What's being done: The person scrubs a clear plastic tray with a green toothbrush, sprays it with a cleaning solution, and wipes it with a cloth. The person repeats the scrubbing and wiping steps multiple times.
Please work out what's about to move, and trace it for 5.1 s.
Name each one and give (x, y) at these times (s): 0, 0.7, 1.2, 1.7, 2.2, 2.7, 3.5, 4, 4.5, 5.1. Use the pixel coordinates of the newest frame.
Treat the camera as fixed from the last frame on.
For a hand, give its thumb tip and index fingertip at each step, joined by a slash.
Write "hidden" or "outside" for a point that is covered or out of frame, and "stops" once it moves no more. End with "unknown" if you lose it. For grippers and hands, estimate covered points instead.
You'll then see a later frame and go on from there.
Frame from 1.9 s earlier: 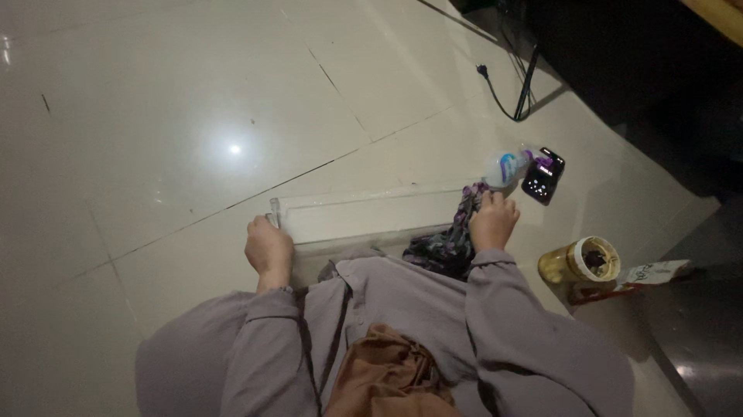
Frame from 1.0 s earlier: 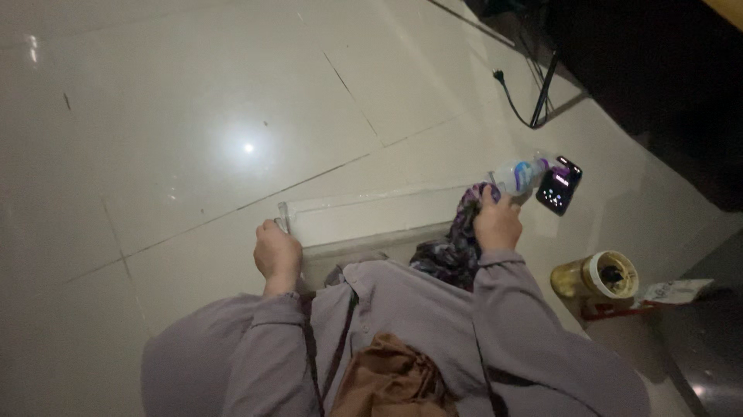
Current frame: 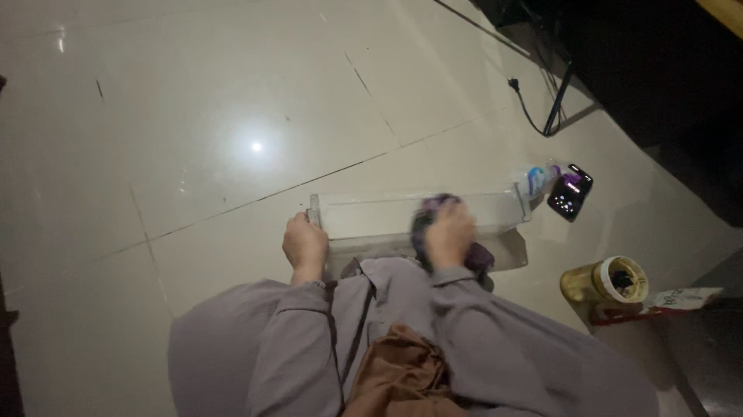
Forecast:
clear plastic tray: (418, 215) (413, 207) (413, 204) (412, 205) (412, 203) (410, 202) (415, 210) (420, 215) (420, 210) (412, 202)
purple floral cloth: (450, 236) (410, 239) (409, 242) (456, 243) (490, 261) (504, 258) (512, 260) stops
green toothbrush: hidden hidden hidden hidden hidden (407, 251) (455, 240) (426, 221) (417, 214) (373, 217)
right hand: (442, 218)/(454, 197) (352, 229)/(348, 199) (339, 237)/(323, 223) (499, 222)/(492, 204) (472, 259)/(479, 237) (527, 265)/(560, 249) (457, 246)/(456, 239) (428, 226)/(429, 218) (423, 218)/(419, 212) (376, 220)/(375, 214)

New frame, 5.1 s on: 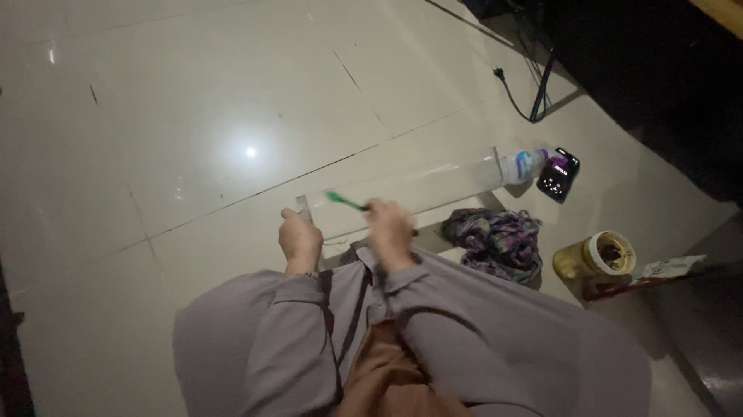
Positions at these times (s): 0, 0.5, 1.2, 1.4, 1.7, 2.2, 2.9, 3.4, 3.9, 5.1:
clear plastic tray: (404, 193) (407, 204) (409, 202) (408, 207) (413, 201) (420, 213) (417, 206) (414, 206) stops
purple floral cloth: (496, 242) (496, 242) (498, 245) (509, 227) (438, 210) (413, 216) (416, 216) (467, 229) (468, 233) (519, 335)
green toothbrush: (366, 208) (447, 207) hidden hidden hidden hidden hidden hidden hidden hidden
left hand: (306, 228)/(291, 219) (307, 225)/(292, 218) (309, 220)/(298, 217) (306, 216)/(297, 216) (308, 209)/(302, 205) (311, 212)/(306, 207) (311, 208)/(306, 205) (310, 212)/(303, 203) stops
right hand: (368, 212)/(368, 206) (451, 213)/(452, 206) (504, 232)/(516, 233) (536, 200)/(545, 194) (373, 159)/(372, 152) (329, 196)/(319, 195) (367, 208)/(350, 189) (506, 202)/(494, 186) (509, 204)/(506, 190) (528, 251)/(538, 241)

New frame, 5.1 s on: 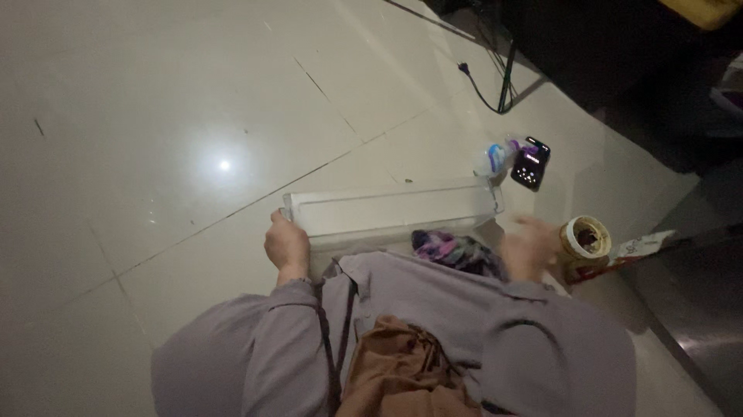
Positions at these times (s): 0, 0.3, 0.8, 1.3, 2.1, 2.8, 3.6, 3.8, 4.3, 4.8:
clear plastic tray: (392, 208) (396, 212) (389, 240) (399, 239) (397, 237) (377, 215) (300, 198) (320, 207) (373, 241) (384, 200)
green toothbrush: hidden hidden (399, 290) (423, 273) (395, 217) (393, 246) (401, 200) (430, 213) (423, 232) (433, 219)
left hand: (288, 222)/(278, 212) (287, 215)/(255, 212) (309, 240)/(289, 222) (305, 236)/(284, 219) (299, 236)/(277, 224) (363, 254)/(332, 233) (327, 233)/(280, 214) (313, 228)/(293, 209) (326, 227)/(354, 223) (259, 215)/(289, 211)
right hand: (509, 232)/(517, 221) (435, 251)/(434, 241) (409, 299)/(408, 288) (421, 280)/(422, 270) (381, 225)/(389, 208) (365, 239)/(377, 234) (384, 206)/(396, 195) (411, 216)/(411, 211) (403, 234)/(394, 230) (419, 208)/(415, 220)

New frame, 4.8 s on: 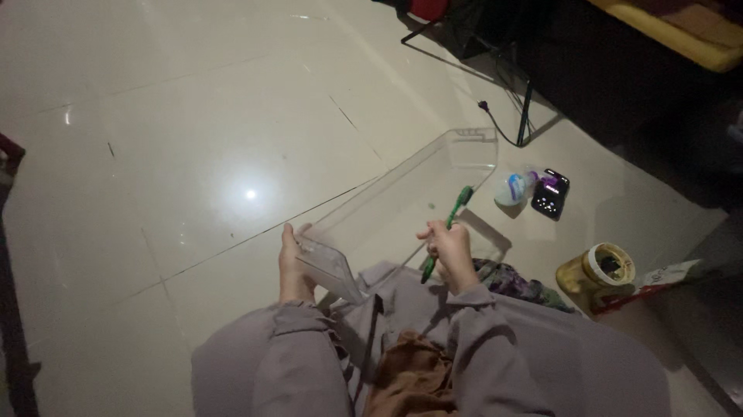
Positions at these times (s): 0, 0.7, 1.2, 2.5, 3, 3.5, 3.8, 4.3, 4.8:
clear plastic tray: (401, 212) (403, 197) (382, 202) (375, 212) stops
green toothbrush: (447, 232) (428, 175) (401, 181) (401, 238) stops
spray bottle with purple nozzle: (518, 186) (518, 186) (518, 186) (518, 186) (510, 166) (520, 206) (498, 223) (454, 156) (442, 232)
left hand: (286, 224)/(312, 222) (245, 221)/(261, 216) (298, 233)/(282, 221) (310, 219)/(287, 206) (376, 216)/(367, 196) (377, 217)/(369, 197) (384, 236)/(380, 217) (477, 384)/(466, 379) (451, 338)/(444, 331)
right hand: (433, 221)/(429, 233) (423, 171)/(411, 168) (398, 179)/(386, 176) (477, 199)/(478, 191) (475, 191)/(482, 178) (489, 209)/(514, 195) (480, 223)/(506, 212) (472, 114)/(475, 116) (452, 183)/(445, 173)

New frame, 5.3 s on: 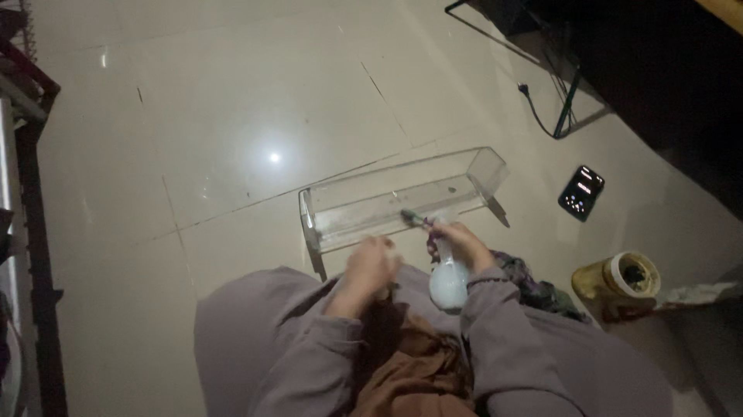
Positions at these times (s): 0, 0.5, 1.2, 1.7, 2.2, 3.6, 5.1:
clear plastic tray: (402, 200) (403, 192) (408, 188) (404, 191) (402, 192) (401, 190) (413, 189)
green toothbrush: (427, 226) (427, 226) (427, 226) (427, 226) (427, 226) (427, 226) (358, 219)
spray bottle with purple nozzle: (447, 266) (424, 263) (398, 273) (435, 267) (461, 263) (517, 210) (517, 210)
left hand: (396, 255)/(387, 242) (318, 206)/(306, 209) (306, 194)/(291, 186) (308, 196)/(292, 189) (312, 198)/(295, 191) (315, 199)/(297, 193) (317, 206)/(310, 192)
right hand: (431, 225)/(429, 233) (412, 215)/(408, 217) (393, 222)/(391, 227) (435, 212)/(431, 219) (473, 211)/(473, 211) (467, 225)/(477, 208) (370, 222)/(364, 214)

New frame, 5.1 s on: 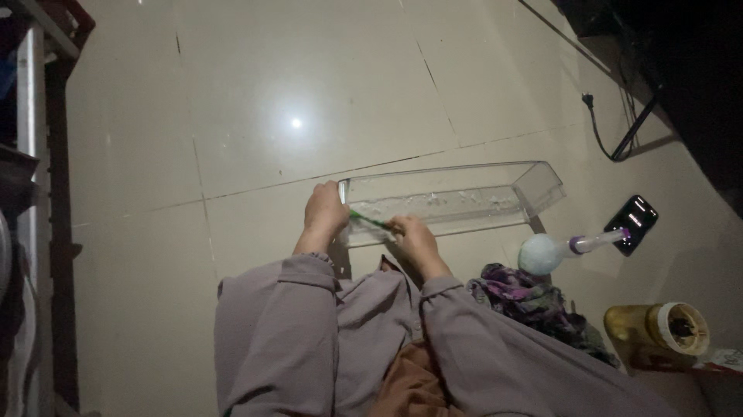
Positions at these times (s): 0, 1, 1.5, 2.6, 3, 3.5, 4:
green toothbrush: (383, 226) (408, 231) (414, 241) (405, 241) (405, 223) (465, 226) (453, 239)
right hand: (395, 231)/(390, 221) (416, 245)/(411, 234) (431, 248)/(427, 240) (421, 249)/(419, 238) (411, 237)/(408, 224) (471, 245)/(470, 227) (460, 253)/(458, 238)

